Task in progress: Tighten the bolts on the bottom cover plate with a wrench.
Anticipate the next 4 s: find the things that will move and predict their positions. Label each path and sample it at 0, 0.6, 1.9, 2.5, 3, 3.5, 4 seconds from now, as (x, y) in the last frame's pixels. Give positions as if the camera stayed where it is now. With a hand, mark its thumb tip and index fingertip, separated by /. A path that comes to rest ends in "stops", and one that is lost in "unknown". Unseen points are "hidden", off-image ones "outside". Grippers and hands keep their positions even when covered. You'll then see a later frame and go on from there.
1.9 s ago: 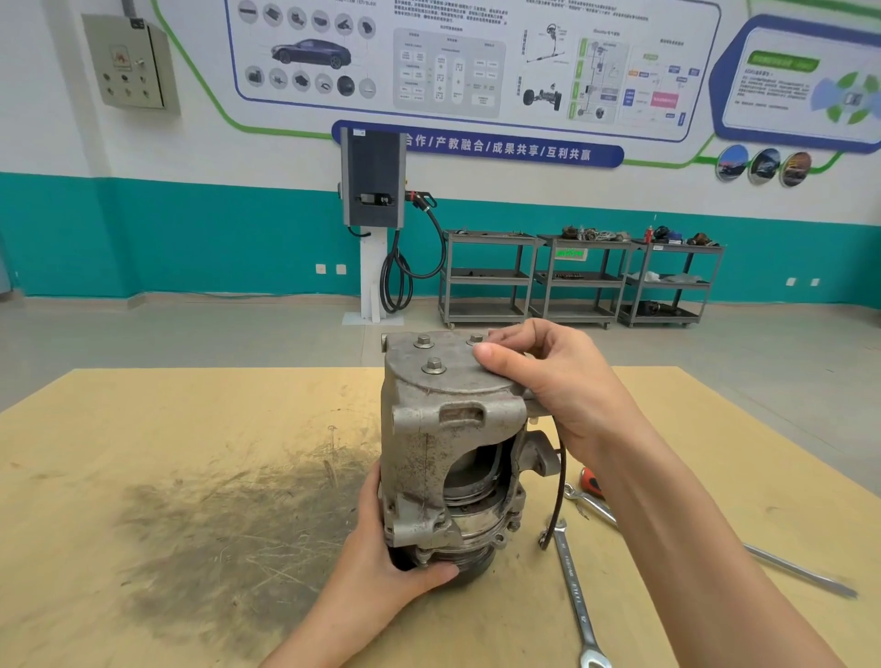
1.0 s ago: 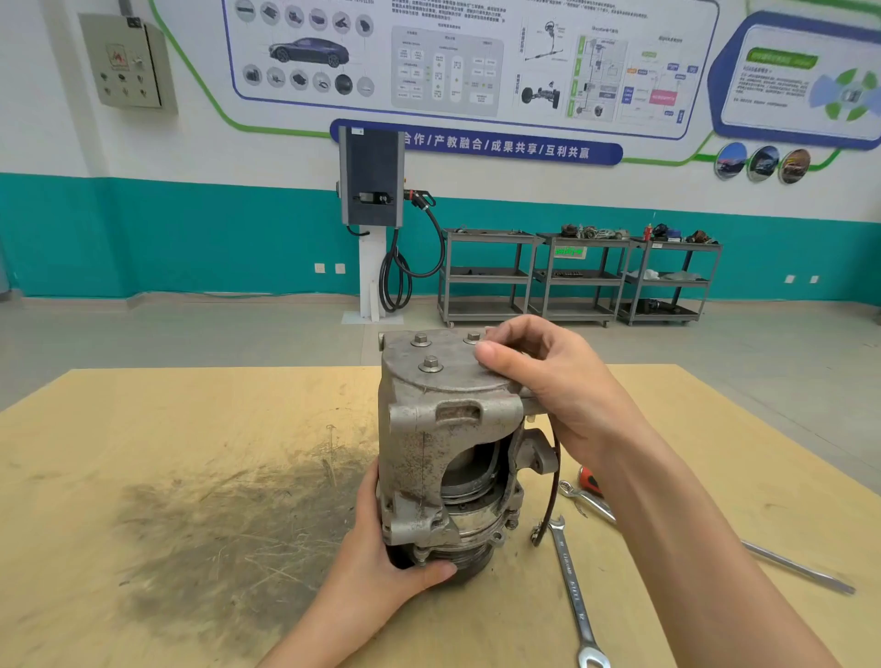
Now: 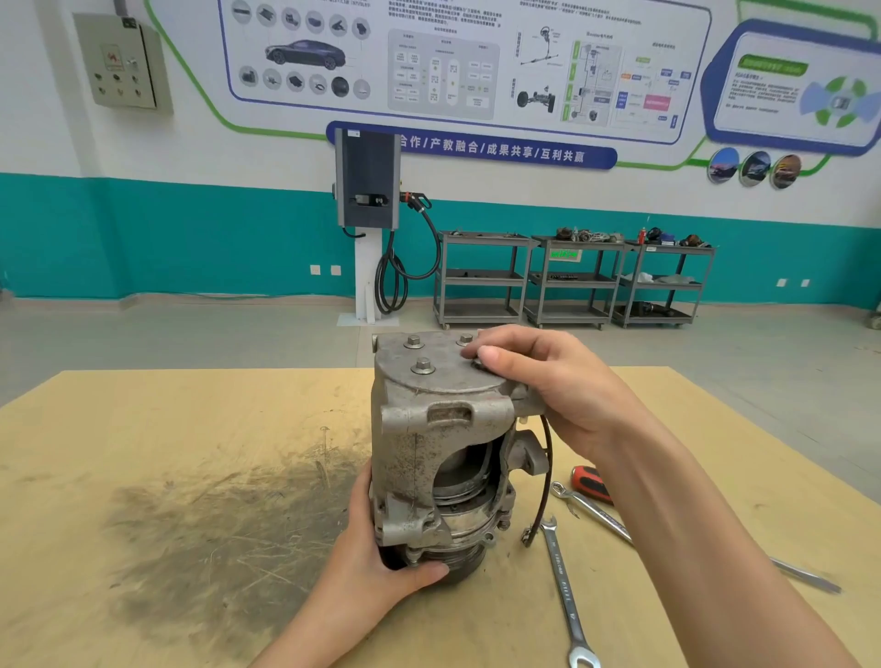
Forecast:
right hand: (471, 356)/(465, 357) (464, 355)/(479, 355) (463, 359)/(485, 357) (477, 353)/(459, 349) (474, 354)/(465, 358) stops

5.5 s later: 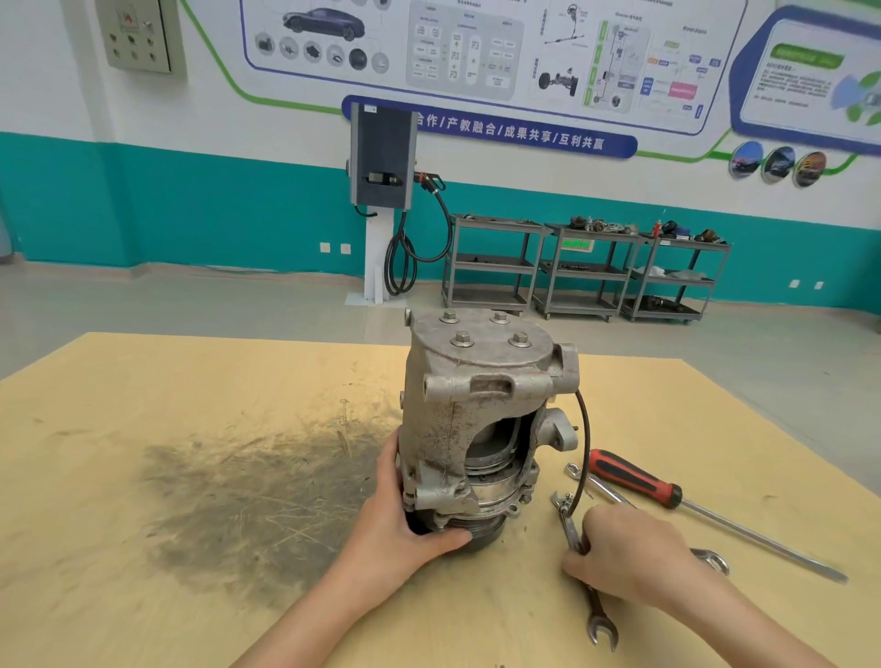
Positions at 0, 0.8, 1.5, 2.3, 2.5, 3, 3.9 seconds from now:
silver open-end wrench: (581, 567) (662, 415) (602, 302) (551, 314) (569, 324) stops
right hand: (561, 546)/(598, 553) (666, 443)/(642, 415) (639, 258)/(605, 287) (555, 281)/(552, 300) (591, 297)/(573, 316) (574, 298)/(561, 316) (574, 290)/(567, 309)

